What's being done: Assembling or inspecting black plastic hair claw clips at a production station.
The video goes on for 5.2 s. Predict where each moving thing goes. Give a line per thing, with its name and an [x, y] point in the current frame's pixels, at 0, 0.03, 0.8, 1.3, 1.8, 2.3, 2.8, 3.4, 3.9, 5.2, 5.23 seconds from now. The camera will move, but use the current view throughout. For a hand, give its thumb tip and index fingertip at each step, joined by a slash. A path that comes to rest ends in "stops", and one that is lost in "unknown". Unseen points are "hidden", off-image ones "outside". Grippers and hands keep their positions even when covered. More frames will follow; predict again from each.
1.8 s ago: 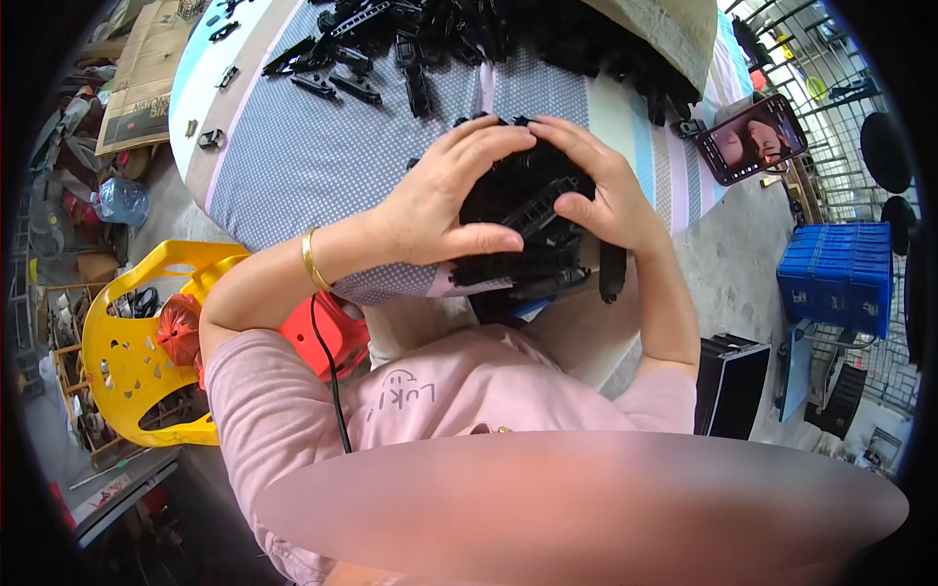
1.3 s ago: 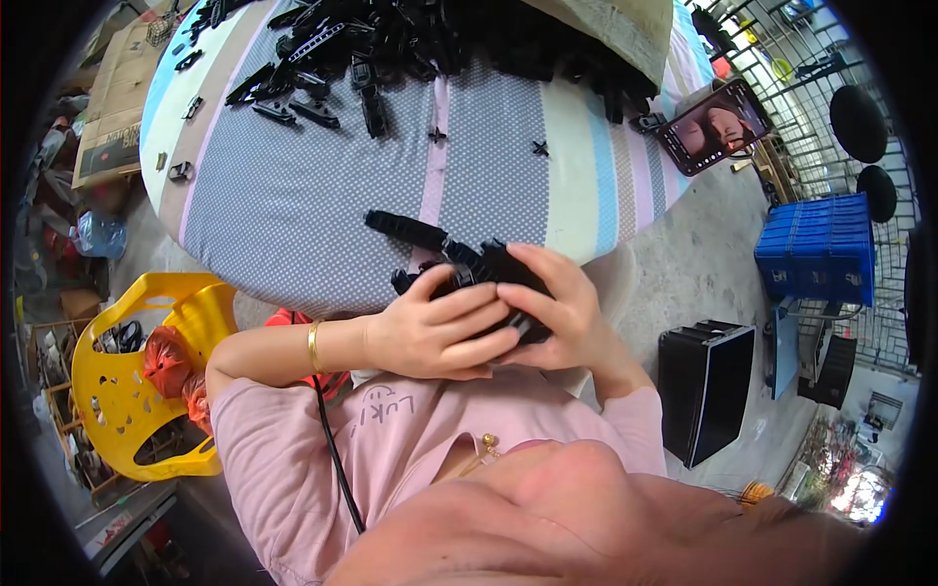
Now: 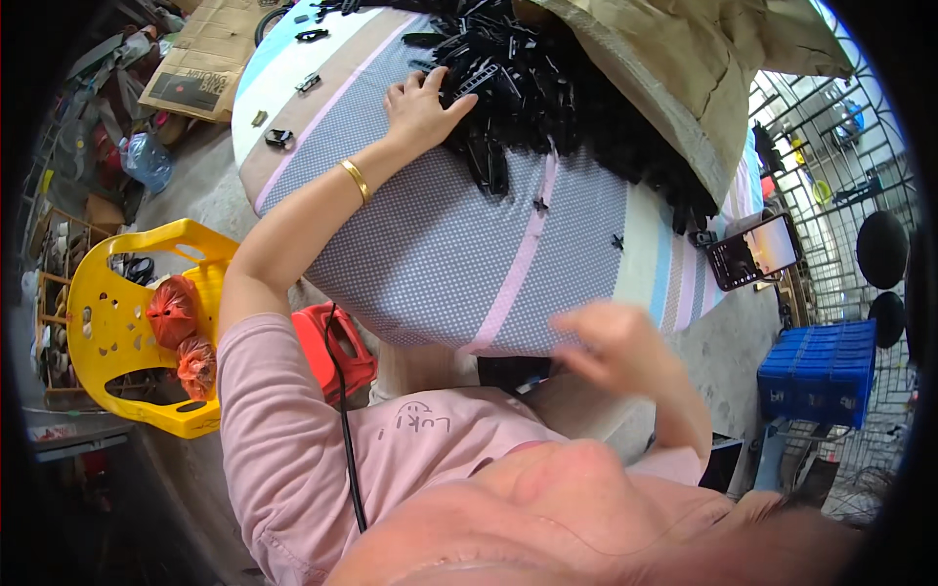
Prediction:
black hair clip: hidden hidden [535, 129] [524, 129] [512, 128] [501, 128] hidden hidden hidden hidden hidden
left hand: [469, 100]/[441, 71] [476, 101]/[449, 72] [510, 121]/[517, 123] [509, 147]/[514, 142] [501, 166]/[509, 143] [472, 135]/[476, 109] [503, 130]/[513, 104] [510, 139]/[515, 121] [494, 116]/[496, 94] [507, 129]/[509, 108] [501, 125]/[503, 104]
right hand: [562, 361]/[558, 338] [571, 320]/[570, 295] [561, 154]/[546, 117] [530, 145]/[526, 126] unknown

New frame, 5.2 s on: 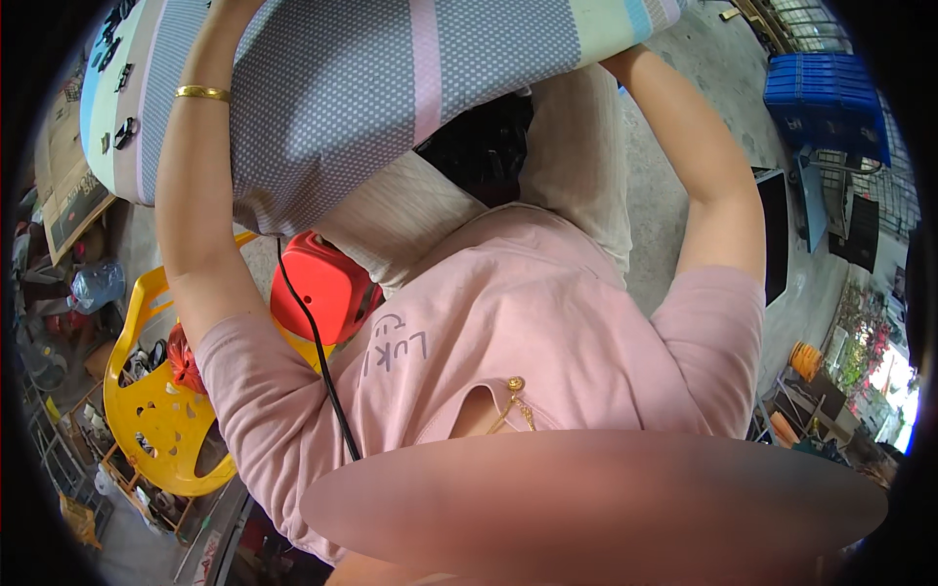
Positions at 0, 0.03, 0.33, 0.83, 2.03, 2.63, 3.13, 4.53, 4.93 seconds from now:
right hand: [533, 40]/[520, 10] [534, 38]/[521, 7] [538, 152]/[528, 132] outside outside outside outside outside outside

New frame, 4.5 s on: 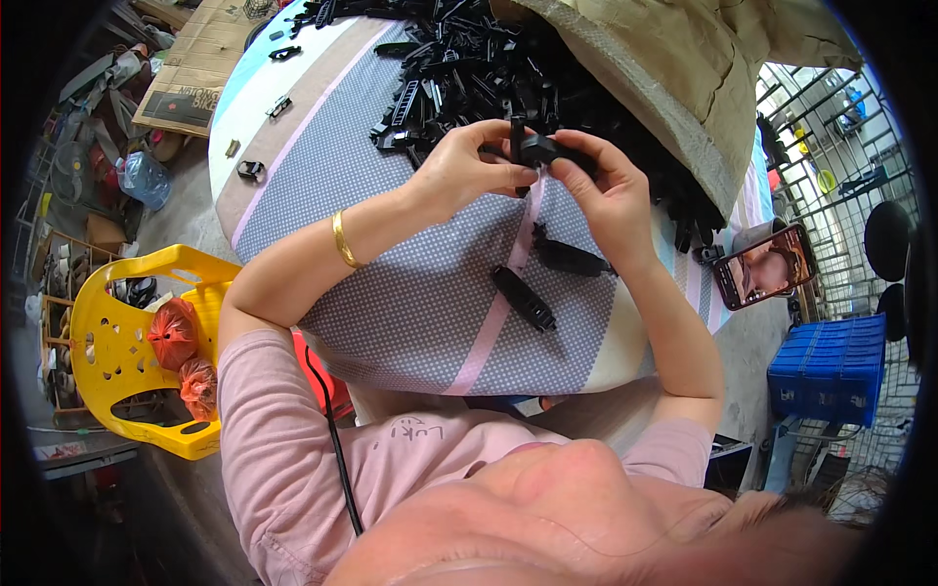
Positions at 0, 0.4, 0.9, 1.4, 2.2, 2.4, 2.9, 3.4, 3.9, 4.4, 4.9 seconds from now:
black hair clip: [536, 149] [541, 161] [532, 169] [541, 236] [519, 304] stops
black hair clip: hidden hidden hidden hidden [502, 106] [520, 148] [543, 168] [541, 179] [531, 187] [538, 188] [505, 241]
left hand: [531, 174]/[532, 142] [527, 171]/[531, 139] [520, 179]/[533, 147] [533, 253]/[550, 223] [504, 124]/[499, 114] [529, 131]/[530, 141] [525, 153]/[534, 166] [524, 148]/[529, 169] [518, 203]/[534, 166] [525, 205]/[538, 167] [472, 125]/[451, 93]
right hand: [557, 166]/[555, 136] [546, 180]/[559, 136] [538, 200]/[542, 153] [601, 205]/[605, 177] [571, 180]/[578, 151] [558, 185]/[567, 158] [567, 182]/[571, 142] [546, 191]/[549, 152] [543, 212]/[552, 160] [547, 212]/[554, 173] [608, 173]/[588, 152]

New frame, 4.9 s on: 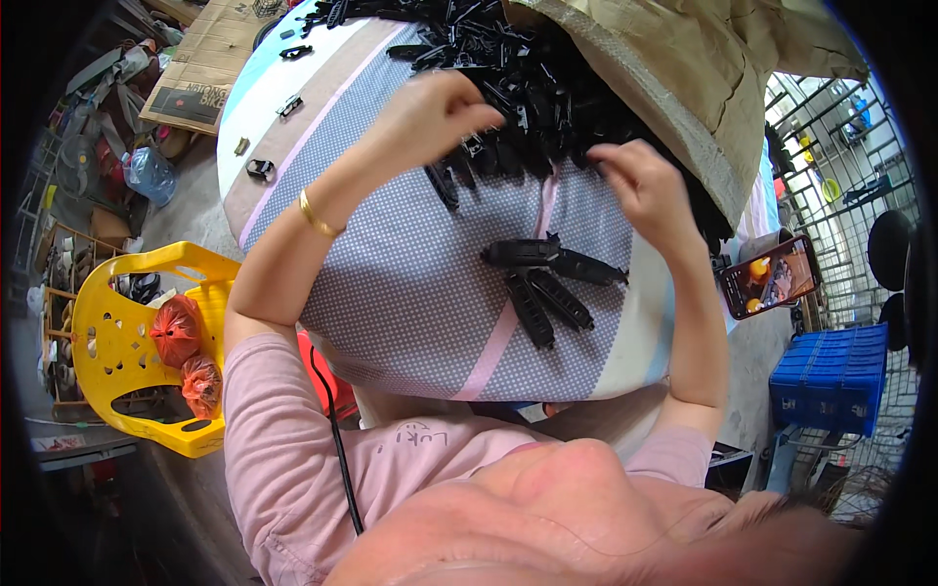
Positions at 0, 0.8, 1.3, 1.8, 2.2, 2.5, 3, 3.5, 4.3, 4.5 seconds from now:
black hair clip: hidden [512, 136] [538, 184] [549, 199] [533, 252] [523, 259] stops
black hair clip: hidden hidden hidden hidden hidden hidden [508, 150] [566, 166] [554, 173] [555, 173]
left hand: [485, 129]/[465, 97] [505, 116]/[524, 117] [536, 192]/[536, 183] [530, 213]/[553, 172] [430, 106]/[414, 93] [451, 98]/[436, 95] [519, 131]/[530, 138] [541, 172]/[551, 145] [538, 175]/[544, 147] [544, 189]/[549, 145]
right hand: [619, 181]/[600, 159] [572, 187]/[576, 128] [554, 211]/[548, 175] [554, 221]/[562, 189] [561, 247]/[556, 219] [598, 152]/[618, 139] [604, 202]/[601, 181] [563, 185]/[576, 154] [540, 211]/[548, 161] [550, 208]/[554, 172]

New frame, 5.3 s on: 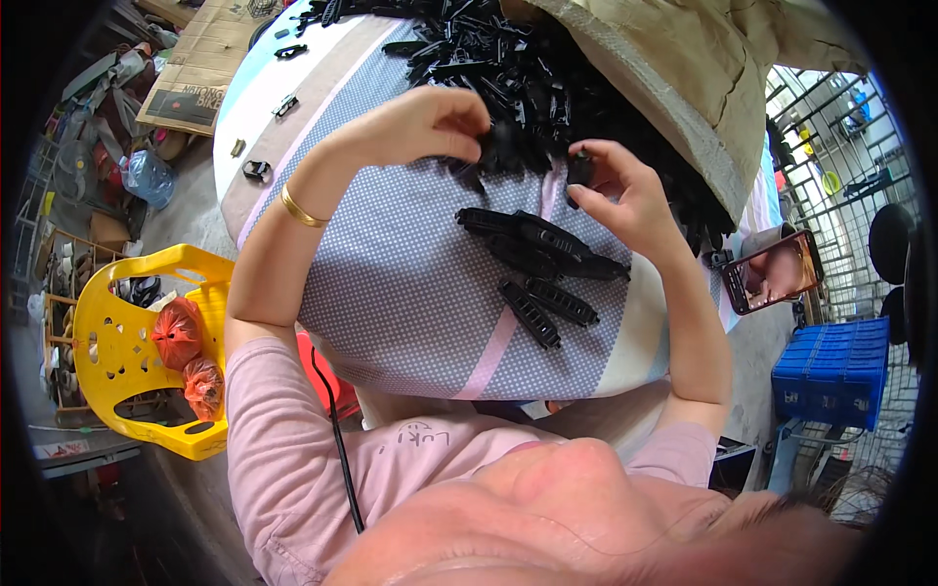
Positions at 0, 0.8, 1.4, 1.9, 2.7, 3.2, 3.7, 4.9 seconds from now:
black hair clip: [498, 146] [550, 162] [548, 181] [549, 211] [519, 232] stops
black hair clip: hidden hidden hidden [462, 143] [502, 138] [518, 169] [519, 177] [540, 276]
left hand: [480, 153]/[482, 139] [531, 172]/[541, 136] [540, 189]/[551, 158] [461, 161]/[487, 130] [504, 120]/[506, 127] [521, 136]/[522, 155] [527, 197]/[529, 166] [438, 165]/[433, 141]
right hand: [574, 198]/[573, 164] [554, 192]/[571, 169] [544, 211]/[551, 166] [557, 219]/[549, 190] [590, 173]/[588, 155] [550, 196]/[538, 160] [536, 205]/[530, 167] [478, 169]/[485, 125]

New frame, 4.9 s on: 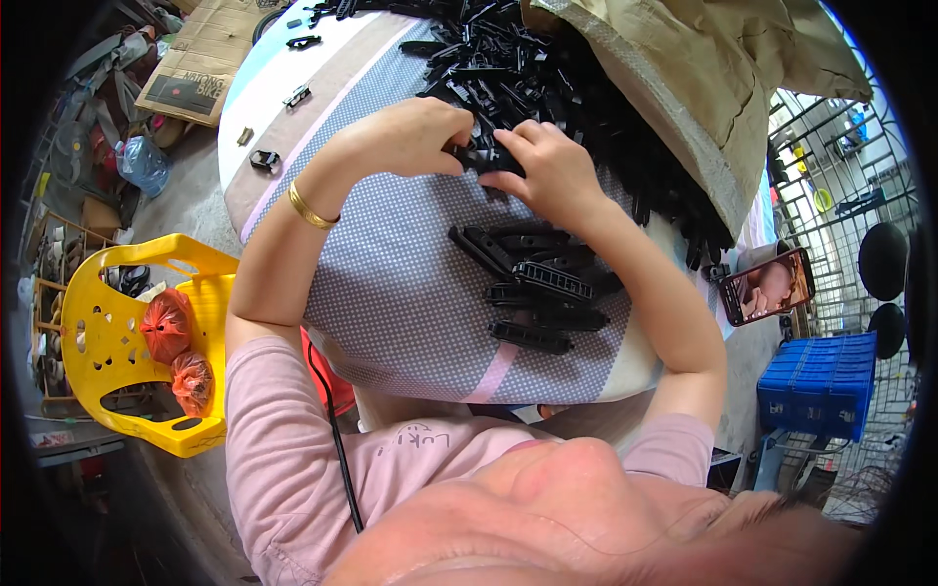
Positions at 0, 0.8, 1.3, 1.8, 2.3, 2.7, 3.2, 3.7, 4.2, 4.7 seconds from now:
black hair clip: [476, 155] [509, 142] [527, 141] [538, 154] [553, 245] [557, 301] stops
black hair clip: hidden hidden hidden hidden hidden hidden [495, 100] [528, 124] [531, 156] [551, 162]
left hand: [453, 168]/[449, 143] [492, 138]/[510, 115] [508, 152]/[524, 117] [518, 161]/[536, 129] [542, 257]/[557, 230] [431, 127]/[446, 115] [494, 97]/[504, 90] [514, 116]/[529, 107] [530, 133]/[527, 149] [530, 170]/[541, 141]
right hand: [492, 174]/[502, 131] [526, 176]/[518, 157] [549, 142]/[543, 123] [534, 181]/[541, 126] [576, 147]/[571, 134] [504, 188]/[513, 163] [534, 202]/[530, 177] [571, 156]/[560, 115] [551, 171]/[530, 141] [548, 186]/[544, 135]

